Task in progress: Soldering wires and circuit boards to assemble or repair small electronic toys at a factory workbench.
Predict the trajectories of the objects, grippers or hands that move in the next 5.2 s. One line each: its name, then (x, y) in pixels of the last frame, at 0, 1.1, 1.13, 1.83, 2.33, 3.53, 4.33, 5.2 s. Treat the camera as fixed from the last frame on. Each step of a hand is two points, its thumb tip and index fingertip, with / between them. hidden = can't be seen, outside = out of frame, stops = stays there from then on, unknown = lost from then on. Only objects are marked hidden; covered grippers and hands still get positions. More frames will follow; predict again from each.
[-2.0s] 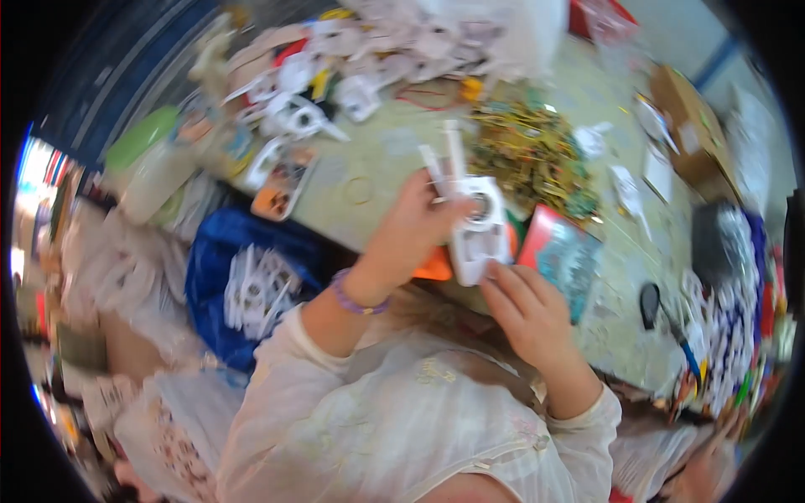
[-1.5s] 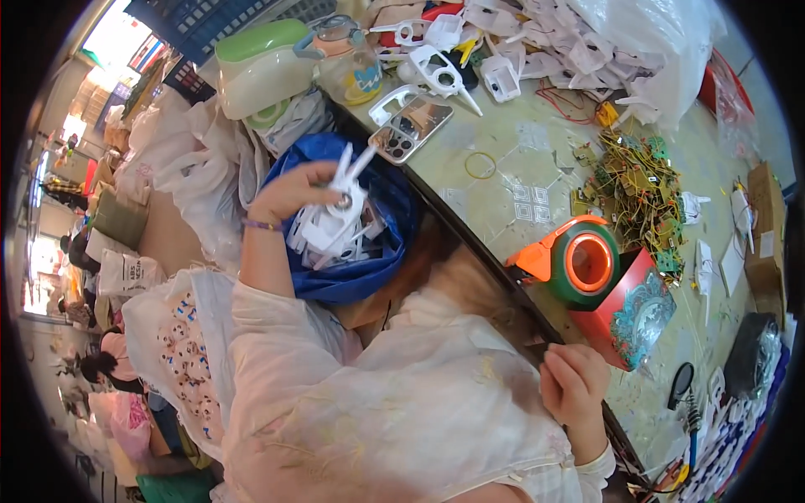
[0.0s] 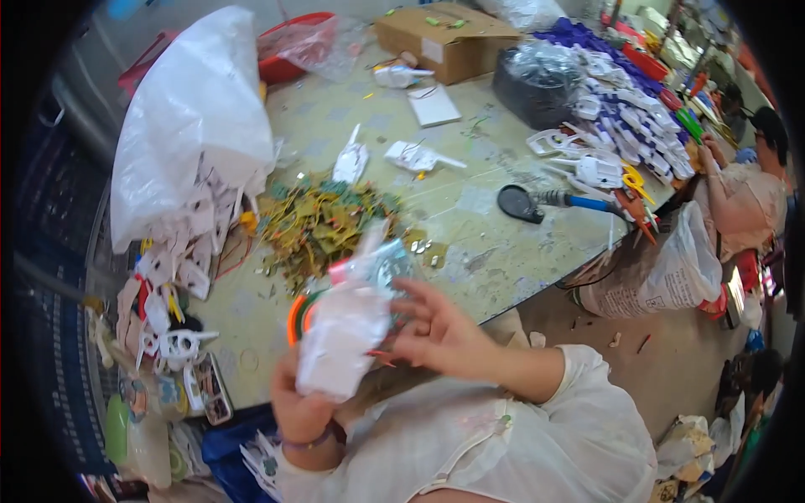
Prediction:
white toy casing with antenna and wires: (342, 337) (314, 335) (315, 334) (324, 334) stops
left hand: (326, 394)/(303, 358) (304, 339)/(303, 331) (307, 339)/(306, 331) (268, 352)/(237, 332) (264, 366)/(244, 355) (262, 335)/(246, 330) stops
right hand: (402, 346)/(390, 299) (372, 317)/(361, 291) (378, 320)/(367, 298) (528, 318)/(532, 309) (463, 310)/(462, 302) (442, 84)/(441, 80) (388, 92)/(399, 66) (405, 83)/(402, 76)

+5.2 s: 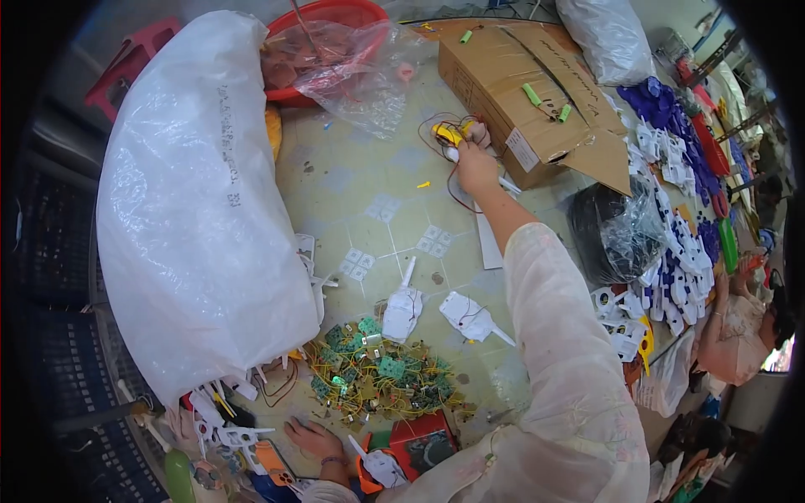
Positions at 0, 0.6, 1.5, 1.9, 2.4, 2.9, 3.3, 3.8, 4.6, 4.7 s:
bunch of white and yellow wired toys: (457, 145) (491, 165) (553, 244) (549, 106) (420, 60) (395, 90) stops
clear plastic bag of brown parts: (340, 69) (340, 69) (339, 64) (327, 77) (351, 132) stops
red plastic basket: (322, 48) (322, 48) (322, 48) (347, 52) (357, 113) stops
white toy casing with antenna and wires: (402, 312) (402, 312) (402, 312) (402, 312) (402, 312) (402, 312) (402, 312) (401, 284) (382, 295) (395, 303)
flat white rectangular pad: (489, 243) (489, 243) (489, 243) (489, 243) (489, 243) (489, 243) (489, 243) (507, 231) (501, 228) (501, 228)
small black component: hidden hidden (489, 150) (489, 150) (482, 157) (479, 161) (420, 81) hidden hidden hidden
left hand: (308, 422)/(292, 419) (289, 335)/(273, 319) (324, 86)/(321, 68) (301, 111)/(298, 112) (359, 174)/(359, 156) (364, 180)/(364, 158) (428, 294)/(432, 263) (411, 306)/(384, 262) (373, 271)/(367, 268) (383, 276)/(377, 272)
right hand: (468, 162)/(465, 147) (513, 188)/(501, 162) (591, 266)/(585, 233) (551, 148)/(564, 108) (408, 50)/(424, 46) (479, 170)/(478, 160) (417, 67)/(423, 64) (505, 230)/(511, 211) (626, 410)/(625, 405) (633, 408)/(632, 402)

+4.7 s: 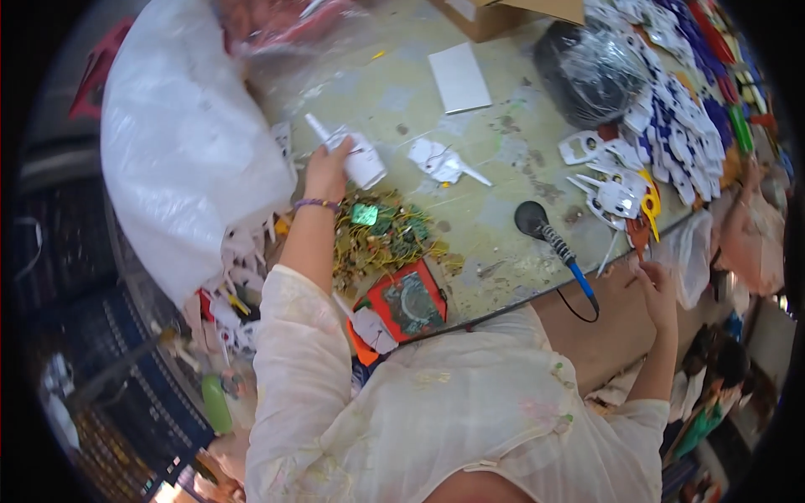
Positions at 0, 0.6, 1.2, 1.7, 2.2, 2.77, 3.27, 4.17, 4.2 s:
red plastic basket: (289, 15) (289, 15) (289, 15) (289, 15) (289, 15) (289, 15) (289, 15) outside outside
white toy casing with antenna and wires: (357, 157) (341, 146) (267, 163) hidden hidden hidden hidden hidden hidden
white toy casing with antenna and wires: (438, 160) (438, 160) (385, 129) (287, 207) hidden hidden hidden hidden hidden
flat white rectangular pad: (459, 78) (459, 78) (459, 78) (459, 78) (484, 76) (511, 82) stops
brown cardboard box: (503, 13) (503, 13) (503, 13) (503, 13) (503, 13) (503, 13) outside stops
left hand: (345, 138)/(343, 139) (319, 138)/(312, 140) (252, 146)/(250, 151) (276, 166)/(267, 148) (337, 171)/(338, 172) (386, 157)/(340, 126) unknown
right hand: (641, 272)/(640, 266) (553, 213)/(549, 199) (410, 145)/(397, 130) (302, 221)/(311, 210) (476, 99)/(471, 89) outside outside outside outside

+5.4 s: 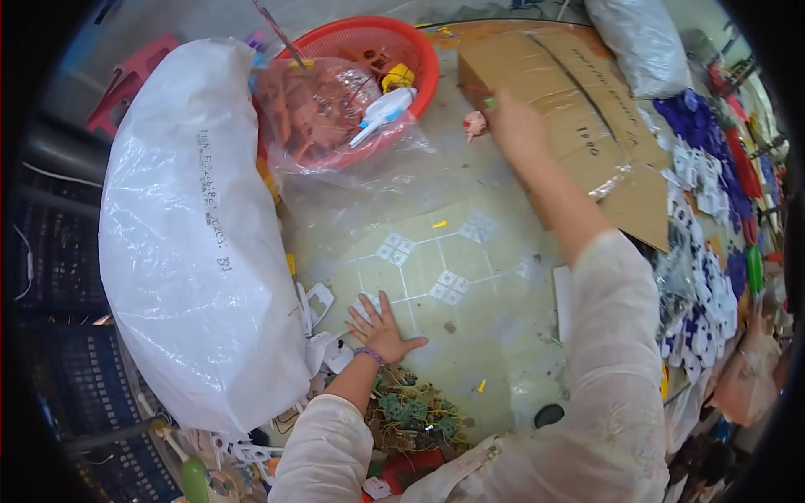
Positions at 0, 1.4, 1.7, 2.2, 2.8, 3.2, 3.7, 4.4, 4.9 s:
brown cardboard box: (566, 126) (566, 126) (566, 126) (572, 125) (583, 112) (586, 95) (594, 93) (611, 114) (611, 114)
black roll wrapped in clear plastic: (673, 283) (673, 283) (673, 283) (673, 283) (673, 283) (673, 283) (673, 283) (673, 283) (695, 325)
right hand: (507, 102)/(511, 94) (556, 258)/(557, 245) (559, 227)/(551, 216) (603, 127)/(616, 126) (539, 166)/(535, 142) (523, 140)/(523, 121) (550, 133)/(578, 131) (651, 230)/(667, 210) (660, 278)/(666, 270)

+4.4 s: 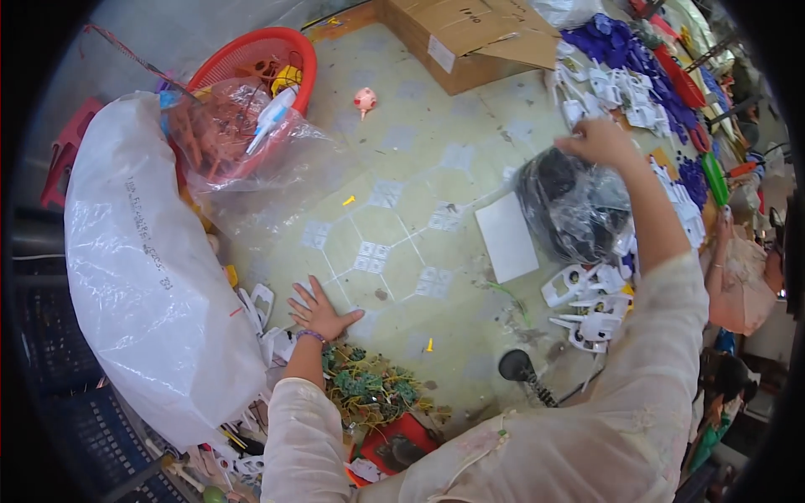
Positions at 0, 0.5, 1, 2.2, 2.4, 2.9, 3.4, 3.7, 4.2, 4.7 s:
flat white rectangular pad: (506, 238) (506, 238) (506, 238) (534, 216) (547, 232) (547, 232) (547, 232) (547, 232) hidden hidden
black roll wrapped in clear plastic: (575, 204) (572, 207) (580, 64) hidden hidden hidden (736, 209) (736, 209) hidden hidden
right hand: (554, 151)/(571, 128) (581, 196)/(586, 186) (639, 36)/(641, 41) (533, 249)/(535, 215) (596, 305)/(596, 286) (611, 461)/(614, 451) (593, 497)/(593, 493) (596, 487)/(596, 483) (591, 474)/(586, 474) (649, 472)/(644, 473)

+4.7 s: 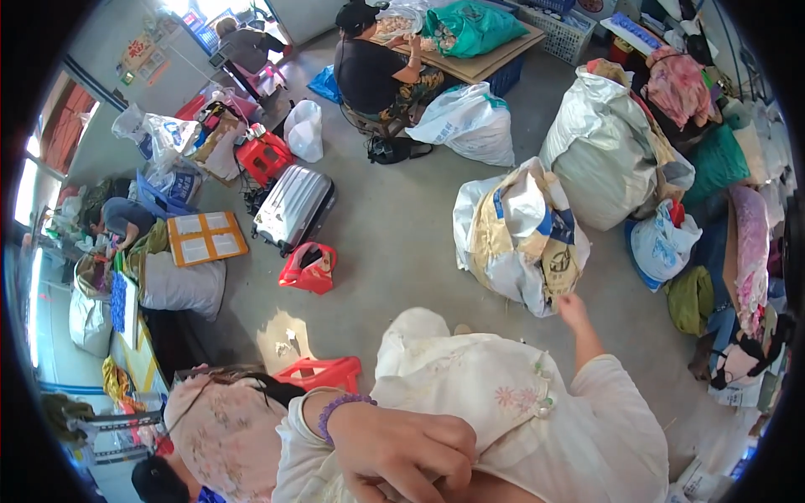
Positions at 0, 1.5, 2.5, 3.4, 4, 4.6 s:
white sack with teal print: (465, 123) (465, 123) (457, 109) (462, 111) (471, 73) (471, 73)
left hand: outside outside (482, 122)/(485, 124) (420, 126)/(422, 127) (477, 110)/(471, 110) (484, 79)/(480, 83)
right hand: (555, 301)/(558, 300) (513, 183)/(516, 189) (501, 171)/(500, 179) (549, 148)/(552, 153) (576, 107)/(577, 105) (576, 95)/(578, 101)

